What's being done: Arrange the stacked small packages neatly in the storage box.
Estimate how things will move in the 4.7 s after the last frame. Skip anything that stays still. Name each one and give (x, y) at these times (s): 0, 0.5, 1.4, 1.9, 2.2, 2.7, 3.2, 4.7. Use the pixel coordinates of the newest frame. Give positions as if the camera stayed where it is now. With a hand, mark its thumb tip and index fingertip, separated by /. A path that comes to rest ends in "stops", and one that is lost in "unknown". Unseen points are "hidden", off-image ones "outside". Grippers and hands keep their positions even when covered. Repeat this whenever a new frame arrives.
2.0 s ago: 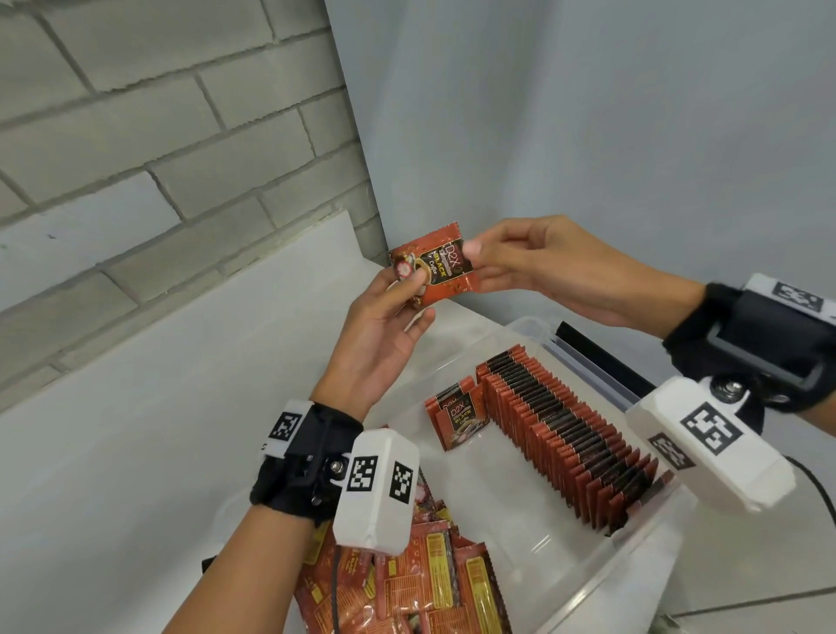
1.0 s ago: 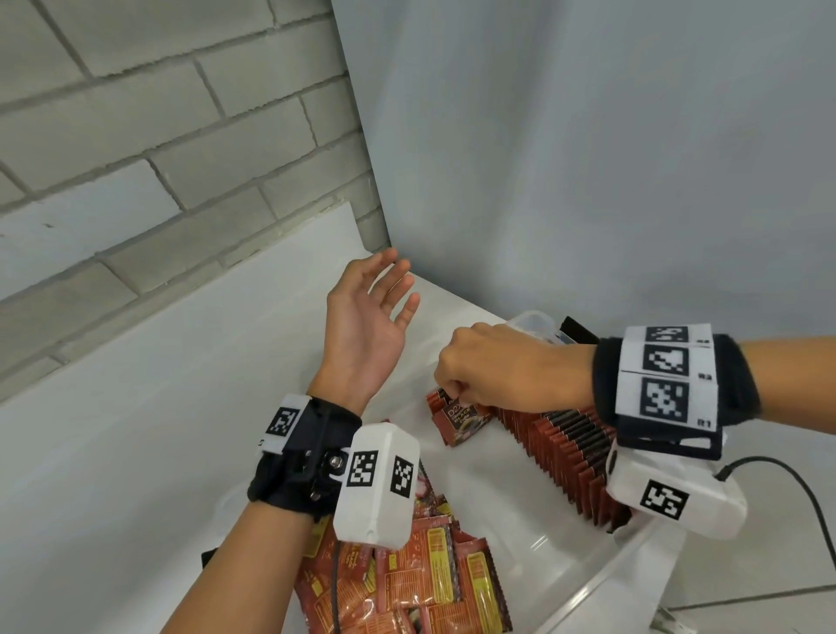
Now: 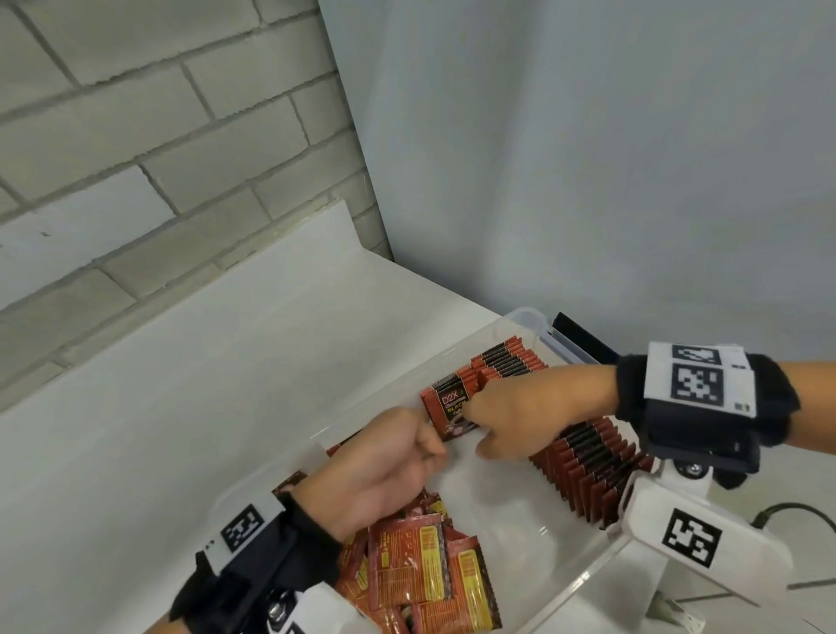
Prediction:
bunch of red coffee sachets: (411, 560) (411, 560) (404, 600) (403, 596) (398, 507) (440, 497) (519, 419) (521, 420)
loose pile of red coffee sachets: (366, 575) (366, 575) (366, 575) (366, 575) (366, 575) (366, 575) (387, 576) (402, 602)
left hand: (442, 456)/(472, 421) (430, 444)/(438, 407) (339, 632)/(381, 534) (362, 626)/(358, 598) (362, 515)/(387, 486) (420, 449)/(422, 396) (345, 449)/(374, 401) (347, 555)/(371, 531)
right hand: (474, 443)/(493, 446) (457, 467)/(471, 449) (423, 603)/(436, 557) (419, 579)/(430, 553) (416, 487)/(403, 492) (438, 486)/(428, 447) (524, 417)/(505, 366) (536, 417)/(505, 367)

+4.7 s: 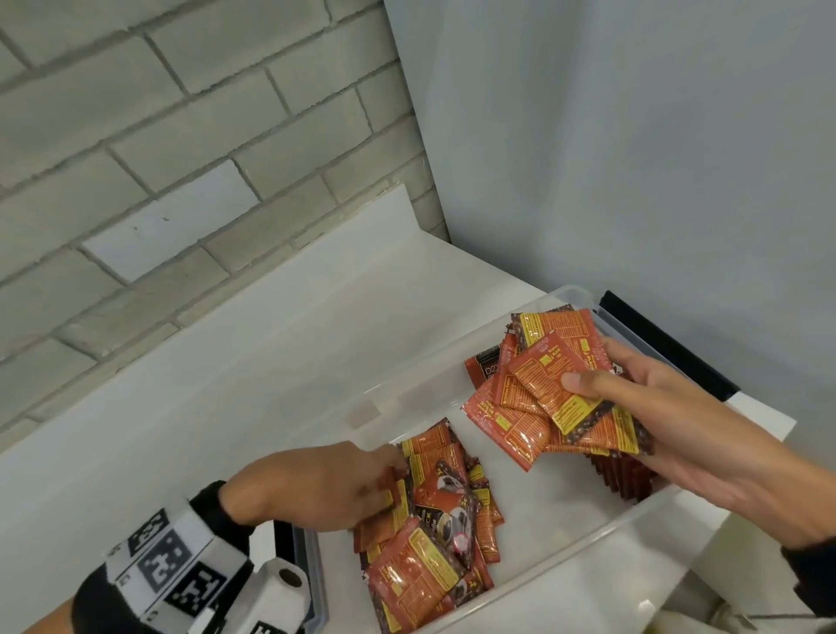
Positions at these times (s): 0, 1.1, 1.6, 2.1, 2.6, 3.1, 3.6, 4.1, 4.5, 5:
bunch of red coffee sachets: (551, 388) (551, 381) (542, 366) (532, 367) (525, 346) (526, 339) (521, 352) (519, 362) (517, 355) (516, 335)
left hand: (389, 493)/(411, 478) (474, 456)/(501, 437) (560, 316)/(596, 336) (531, 311)/(570, 334) (541, 354)/(548, 318) (520, 337)/(525, 316) (527, 346)/(537, 323) (529, 402)/(553, 338) (518, 340)/(522, 318) (504, 315)/(519, 300)
right hand: (563, 383)/(540, 339) (564, 377)/(539, 336) (551, 344)/(546, 303) (534, 369)/(544, 299) (567, 327)/(562, 317) (597, 326)/(594, 306) (568, 340)/(568, 319) (556, 357)/(553, 316) (548, 358)/(547, 323) (541, 362)/(530, 338)

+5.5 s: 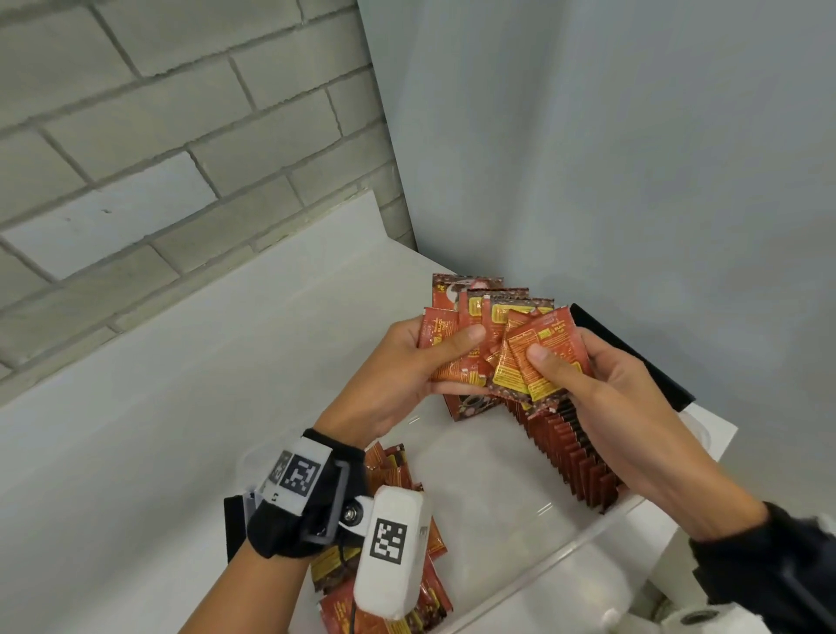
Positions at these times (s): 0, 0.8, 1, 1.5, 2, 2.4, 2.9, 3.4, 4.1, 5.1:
bunch of red coffee sachets: (500, 344) (508, 358) (510, 359) (514, 357) (505, 361) (513, 390) (501, 391) (510, 393) (511, 401) (454, 341)
left hand: (480, 329)/(490, 317) (476, 317)/(472, 325) (478, 315)/(482, 334) (541, 419)/(554, 385) (533, 406)/(575, 375) (551, 402)/(581, 369) (514, 312)/(566, 373) (548, 363)/(568, 382) (557, 411)/(570, 395) (476, 292)/(493, 299)
right hand: (533, 349)/(521, 331) (531, 354)/(524, 323) (527, 354)/(519, 322) (528, 349)/(498, 325) (537, 355)/(551, 283) (478, 472)/(463, 357) (491, 486)/(488, 314) (480, 451)/(484, 322) (478, 455)/(476, 319) (533, 357)/(544, 348)

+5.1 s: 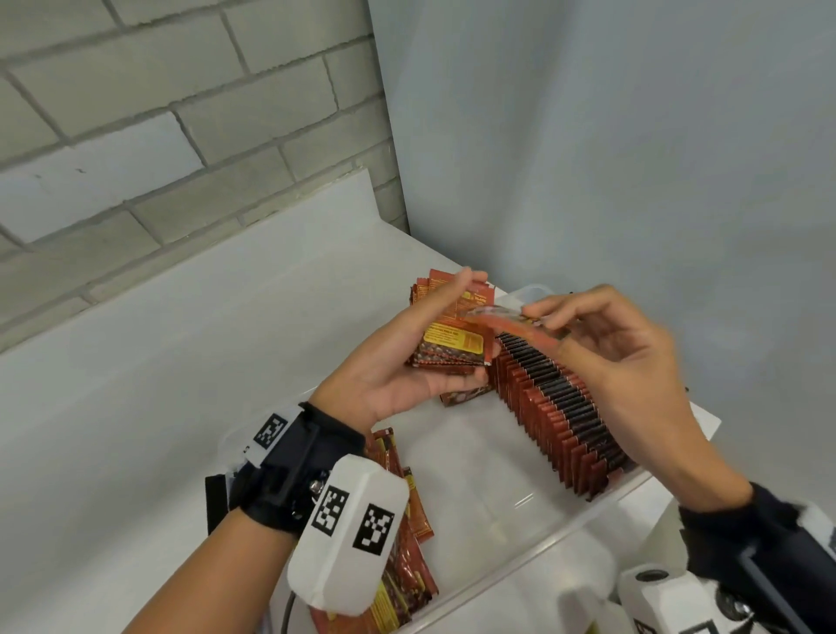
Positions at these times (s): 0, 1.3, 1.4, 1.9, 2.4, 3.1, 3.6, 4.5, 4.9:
bunch of red coffee sachets: (452, 323) (371, 278) (372, 278) (381, 279) (392, 279) (412, 298) (374, 283) (360, 281) (358, 281)
red coffee sachet: (509, 325) (461, 379) (461, 378) (462, 381) (459, 381) (459, 381) (459, 381) (459, 381) hidden
red coffee sachet: hidden hidden hidden hidden hidden (436, 231) (432, 272) (436, 340) (457, 380)
left hand: (478, 272)/(495, 281) (369, 233)/(380, 237) (373, 236)/(383, 232) (392, 258)/(382, 226) (410, 262)/(391, 220) (390, 228)/(439, 253) (419, 265)/(402, 234) (371, 239)/(357, 241) (368, 240)/(356, 239)
right hand: (534, 341)/(548, 331) (473, 347)/(466, 350) (471, 354)/(465, 356) (469, 361)/(467, 360) (458, 301)/(467, 316) (468, 253)/(474, 242) (488, 234)/(472, 235) (466, 340)/(474, 339) (477, 353)/(472, 345)

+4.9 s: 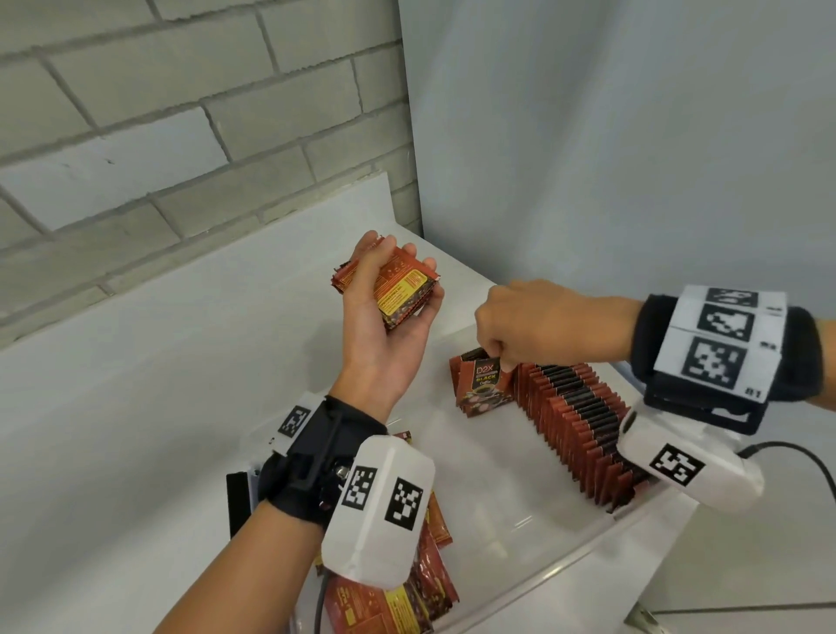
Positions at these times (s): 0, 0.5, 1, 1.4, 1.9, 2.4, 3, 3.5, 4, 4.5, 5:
bunch of red coffee sachets: (389, 282) (397, 280) (412, 277) (432, 282) (450, 299) (408, 281) (422, 289) (401, 287) (402, 289) (408, 288) (422, 282)
red coffee sachet: hidden hidden hidden hidden (469, 271) (464, 280) (470, 271) (482, 354) (481, 394) (486, 394) (492, 398)
left hand: (402, 242)/(389, 240) (408, 247)/(400, 237) (428, 260)/(414, 227) (462, 268)/(439, 224) (407, 230)/(464, 247) (448, 257)/(429, 220) (470, 285)/(445, 222) (423, 257)/(399, 233) (423, 257)/(403, 236) (426, 269)/(410, 239) (441, 265)/(425, 231)
right hand: (501, 360)/(498, 351) (498, 363)/(484, 344) (495, 364)/(492, 348) (501, 286)/(477, 271) (493, 259)/(480, 250) (501, 229)/(492, 240) (496, 264)/(491, 253) (496, 341)/(493, 337) (485, 378)/(474, 360) (491, 371)/(476, 352) (491, 371)/(492, 338)

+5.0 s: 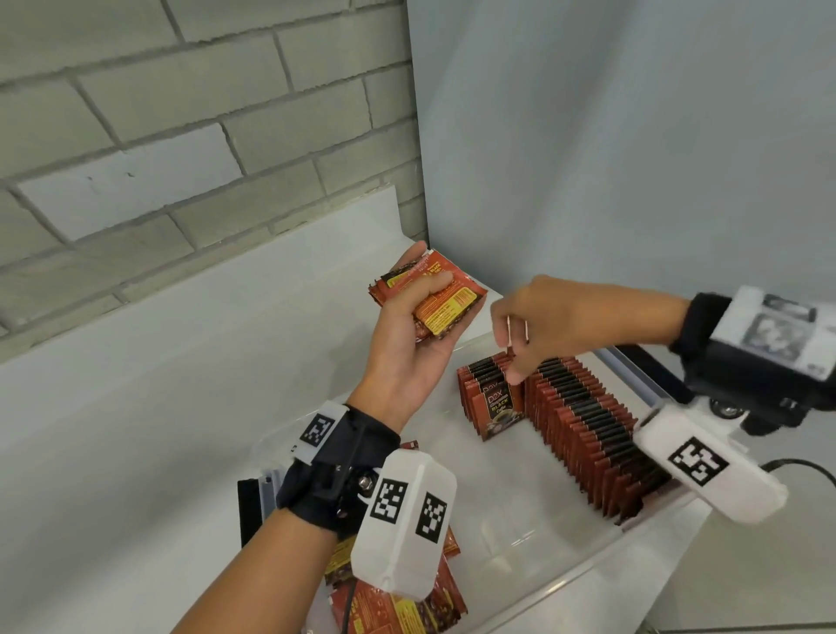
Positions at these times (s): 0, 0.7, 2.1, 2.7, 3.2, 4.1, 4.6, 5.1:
bunch of red coffee sachets: (431, 293) (452, 310) (431, 295) (408, 299) (409, 300) (433, 295) (436, 307) (418, 293)
red coffee sachet: hidden (482, 256) (496, 278) (491, 380) (496, 405) stops
red coffee sachet: hidden hidden hidden hidden hidden hidden (480, 247) (479, 266)
left hand: (450, 277)/(435, 244) (403, 243)/(474, 262) (478, 293)/(461, 245) (432, 269)/(422, 258) (432, 274)/(425, 259) (463, 288)/(455, 267) (425, 246)/(463, 259) (456, 281)/(440, 241)
right hand: (499, 381)/(499, 348) (506, 271)/(508, 266) (511, 284)/(507, 283) (496, 360)/(491, 358) (490, 379)/(494, 366) (486, 363)/(490, 338) (505, 243)/(496, 236) (492, 289)/(491, 265)

